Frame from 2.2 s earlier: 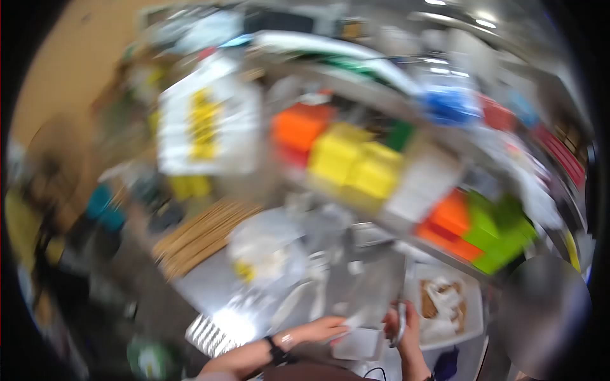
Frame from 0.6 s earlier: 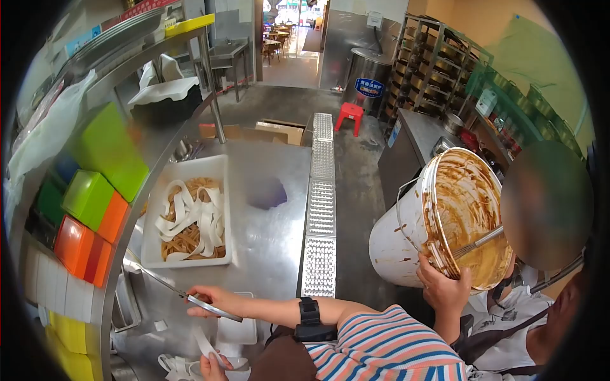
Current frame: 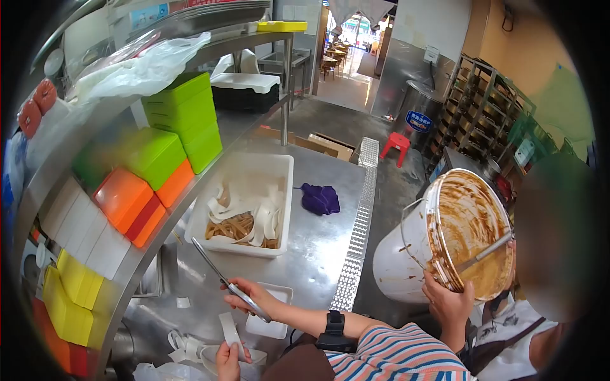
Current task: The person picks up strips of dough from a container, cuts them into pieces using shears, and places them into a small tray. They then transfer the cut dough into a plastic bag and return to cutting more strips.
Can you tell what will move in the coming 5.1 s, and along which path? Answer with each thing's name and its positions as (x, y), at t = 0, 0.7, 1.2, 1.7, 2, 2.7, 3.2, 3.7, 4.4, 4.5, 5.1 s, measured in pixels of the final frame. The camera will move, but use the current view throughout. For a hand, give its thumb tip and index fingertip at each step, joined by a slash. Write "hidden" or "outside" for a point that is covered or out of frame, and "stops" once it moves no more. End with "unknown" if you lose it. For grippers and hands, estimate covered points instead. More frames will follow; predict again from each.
metal shears: (228, 283) (223, 301) (229, 301) (253, 301) (273, 273) (310, 309) (289, 327) (294, 324) (263, 304) (270, 294) (300, 305)
long white dough strip: (232, 335) (216, 332) (231, 328) (254, 327) (266, 319) (258, 333) (259, 335) (260, 335) (272, 327) (270, 327) (256, 333)
left hand: (235, 346)/(237, 342) (217, 341)/(225, 340) (241, 341)/(249, 340) (258, 337)/(265, 339) (267, 339)/(272, 341) (259, 337)/(265, 342) (258, 334)/(264, 340) (259, 337)/(266, 343) (278, 337)/(279, 336) (274, 344)/(275, 343) (257, 339)/(262, 346)
right hand: (224, 298)/(223, 289) (224, 324)/(222, 310) (231, 330)/(228, 311) (255, 322)/(252, 305) (268, 296)/(268, 279) (312, 315)/(314, 313) (290, 333)/(298, 335) (299, 333)/(301, 331) (274, 322)/(265, 307) (274, 312)/(266, 296) (302, 315)/(303, 310)

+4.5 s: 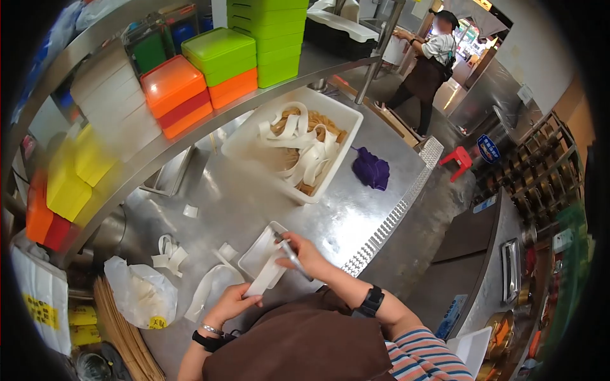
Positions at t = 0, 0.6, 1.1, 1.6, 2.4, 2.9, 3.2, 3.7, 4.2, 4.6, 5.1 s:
metal shears: (282, 243) (306, 268) (281, 284) (281, 286) (279, 241) (280, 226) (280, 241) (252, 252) (288, 239) (314, 273) (293, 288)
long white dough strip: (264, 277) (247, 275) (247, 279) (247, 278) (257, 290) (251, 288) (238, 297) (227, 299) (249, 281) stops
left hand: (259, 296)/(261, 295) (245, 283)/(246, 292) (246, 281)/(250, 287) (247, 280)/(251, 285) (253, 305)/(253, 304) (237, 320)/(235, 314) (228, 322)/(224, 319) (219, 325)/(219, 320) (234, 305)/(237, 305) (253, 295)/(255, 297) (251, 290)/(253, 293)
right hand: (277, 263)/(277, 243) (303, 280)/(306, 274) (280, 291)/(287, 297) (282, 298)/(286, 297) (275, 269)/(273, 246) (281, 254)/(277, 231) (274, 261)/(270, 240) (252, 280)/(254, 255) (285, 254)/(288, 233) (314, 286)/(314, 280) (293, 297)/(297, 299)

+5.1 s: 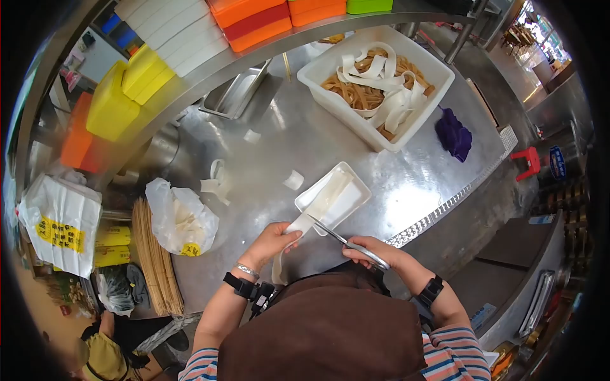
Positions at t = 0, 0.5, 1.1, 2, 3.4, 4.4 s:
metal shears: (346, 242) (339, 243) (337, 205) (355, 257) (389, 182) (433, 275)
long white dough strip: (299, 227) (300, 226) (313, 230) (315, 231) (326, 213) hidden
left hand: (301, 234)/(302, 237) (300, 236)/(300, 239) (306, 248)/(309, 247) (307, 235)/(309, 242) (311, 226)/(311, 217) (271, 230)/(273, 226)
right hand: (344, 252)/(346, 255) (338, 254)/(342, 252) (334, 214)/(341, 194) (357, 262)/(360, 269) (392, 207)/(399, 189) (349, 166)/(352, 153)

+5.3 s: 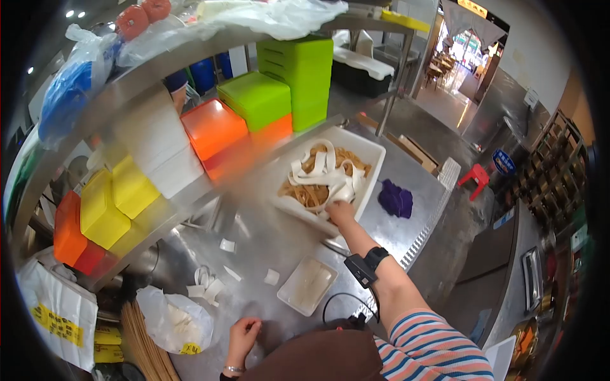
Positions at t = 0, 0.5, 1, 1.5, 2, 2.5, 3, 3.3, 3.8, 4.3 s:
left hand: (259, 324)/(259, 321) (359, 326)/(362, 293) (358, 310)/(354, 286) (354, 293)/(348, 274) (351, 305)/(354, 289) (340, 293)/(342, 285) (335, 324)/(333, 312) (334, 336)/(331, 328) (335, 345)/(336, 336) (337, 339)/(342, 327)
right hand: (329, 209)/(335, 200) (307, 199)/(305, 190) (307, 225)/(301, 219) (324, 226)/(320, 222) (310, 246)/(309, 241) (306, 267)/(304, 263) (278, 218)/(272, 211) (261, 222)/(256, 214) (255, 226)/(248, 219) (273, 225)/(265, 217)

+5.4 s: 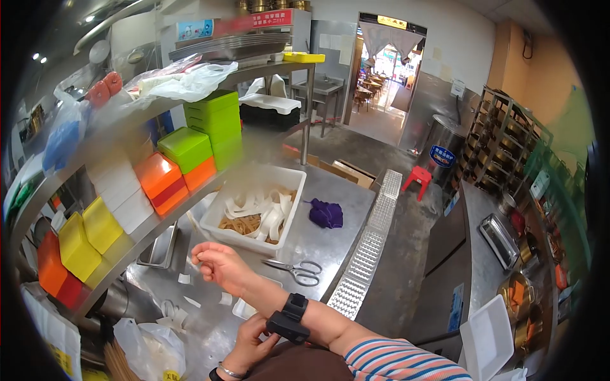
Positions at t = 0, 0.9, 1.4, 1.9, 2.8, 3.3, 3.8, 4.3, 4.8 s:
long white dough strip: (273, 218) (273, 218) (273, 218) (273, 218) (273, 218) (270, 224) (203, 186) (204, 286) (230, 325)
left hand: (280, 334)/(279, 322) (227, 315)/(223, 310) (264, 318)/(262, 308) (231, 310)/(231, 303) (217, 345)/(217, 342) (219, 349)/(219, 347) (206, 285)/(192, 272) (206, 329)/(213, 326) (220, 342)/(225, 347)
right hand: (200, 255)/(195, 252) (198, 280)/(196, 278) (211, 298)/(210, 298) (214, 317)/(207, 312) (278, 219)/(275, 219) (277, 216)/(273, 211) (200, 170)/(195, 183) (213, 248)/(209, 253) (251, 292)/(253, 301)

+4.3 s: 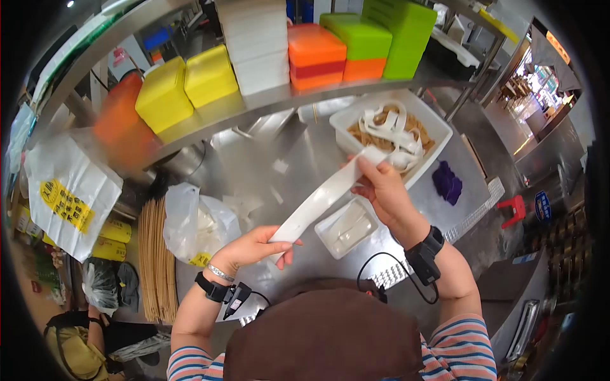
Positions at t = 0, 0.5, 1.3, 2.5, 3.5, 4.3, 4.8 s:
metal shears: (394, 216) (394, 216) (392, 218) (348, 261) (367, 211) (359, 267) (355, 266)
long white dough strip: (322, 198) (307, 243) (308, 250) (316, 244) (329, 246) (323, 249) (325, 249)
left hand: (292, 246)/(299, 244) (286, 256)/(287, 263) (295, 265)/(292, 261) (318, 240)/(318, 247) (318, 260)/(317, 265) (326, 246)/(327, 254) (327, 246)/(329, 252)
right hand: (360, 161)/(348, 162) (349, 220)/(343, 229) (400, 235)/(403, 219) (347, 267)/(344, 269) (364, 224)/(371, 210) (363, 272)/(360, 280) (358, 270)/(357, 280)

